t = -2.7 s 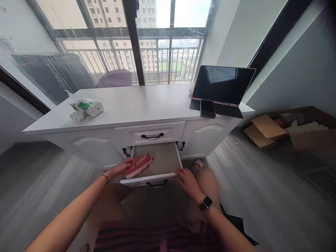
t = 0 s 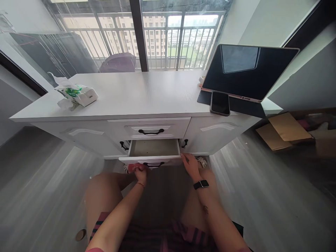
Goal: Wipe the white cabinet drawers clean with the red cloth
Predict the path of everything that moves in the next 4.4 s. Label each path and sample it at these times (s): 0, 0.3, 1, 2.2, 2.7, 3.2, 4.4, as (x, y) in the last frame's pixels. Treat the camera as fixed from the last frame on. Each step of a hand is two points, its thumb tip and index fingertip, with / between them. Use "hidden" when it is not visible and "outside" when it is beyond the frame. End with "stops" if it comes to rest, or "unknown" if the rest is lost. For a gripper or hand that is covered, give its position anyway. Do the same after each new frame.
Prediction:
red cloth: hidden hidden (150, 165) (111, 190) (123, 188) (130, 188) (150, 224)
white drawer with black handle: (153, 162) (152, 163) (150, 161) (151, 158) (150, 151) (150, 145) (146, 158)
right hand: (182, 154)/(180, 156) (181, 155)/(179, 156) (181, 155)/(179, 156) (155, 163)/(151, 162) unknown

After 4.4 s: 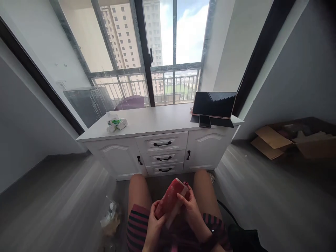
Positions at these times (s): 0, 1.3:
red cloth: (172, 200) (163, 205)
left hand: (168, 211)/(162, 202) (158, 209)/(154, 200)
right hand: (179, 194)/(184, 183) (169, 209)/(173, 197)

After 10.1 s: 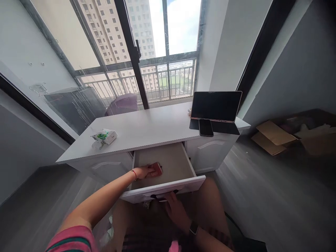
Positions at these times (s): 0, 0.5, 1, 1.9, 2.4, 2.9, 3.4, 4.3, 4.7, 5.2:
red cloth: (155, 169) (165, 171) (177, 174) (113, 202) (152, 172) (179, 173) (150, 184) (169, 172) (146, 177) (142, 190)
white drawer with black handle: (164, 190) (164, 191) (167, 190) (160, 183) (162, 174) (160, 176) stops
right hand: (168, 204)/(162, 198) (168, 204)/(162, 198) (169, 207)/(162, 197) (183, 173)/(182, 169) (186, 162)/(182, 159) (186, 160)/(182, 162) (186, 161)/(182, 162) (185, 161)/(183, 162) (185, 162)/(183, 163) (181, 168)/(181, 162)

